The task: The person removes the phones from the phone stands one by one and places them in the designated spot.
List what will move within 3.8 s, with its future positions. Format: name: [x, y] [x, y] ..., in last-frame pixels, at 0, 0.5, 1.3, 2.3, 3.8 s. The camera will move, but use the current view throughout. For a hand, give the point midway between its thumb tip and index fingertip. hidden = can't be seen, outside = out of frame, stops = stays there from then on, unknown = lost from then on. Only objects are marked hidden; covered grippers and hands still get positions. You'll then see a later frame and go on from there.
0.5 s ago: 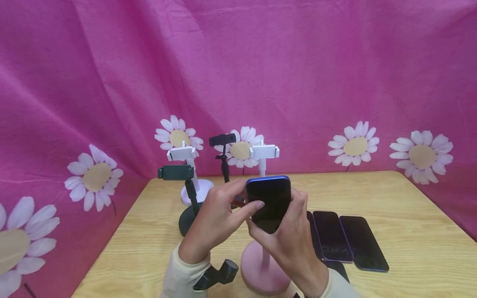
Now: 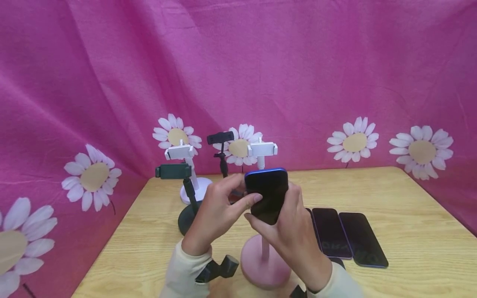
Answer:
blue-edged smartphone with black screen: [266, 196] [265, 196] [266, 194] [268, 194] [282, 197]
left hand: [261, 189] [258, 186] [253, 188] [251, 191] [253, 193]
right hand: [266, 198] [265, 197] [270, 167] [258, 165] [272, 165]

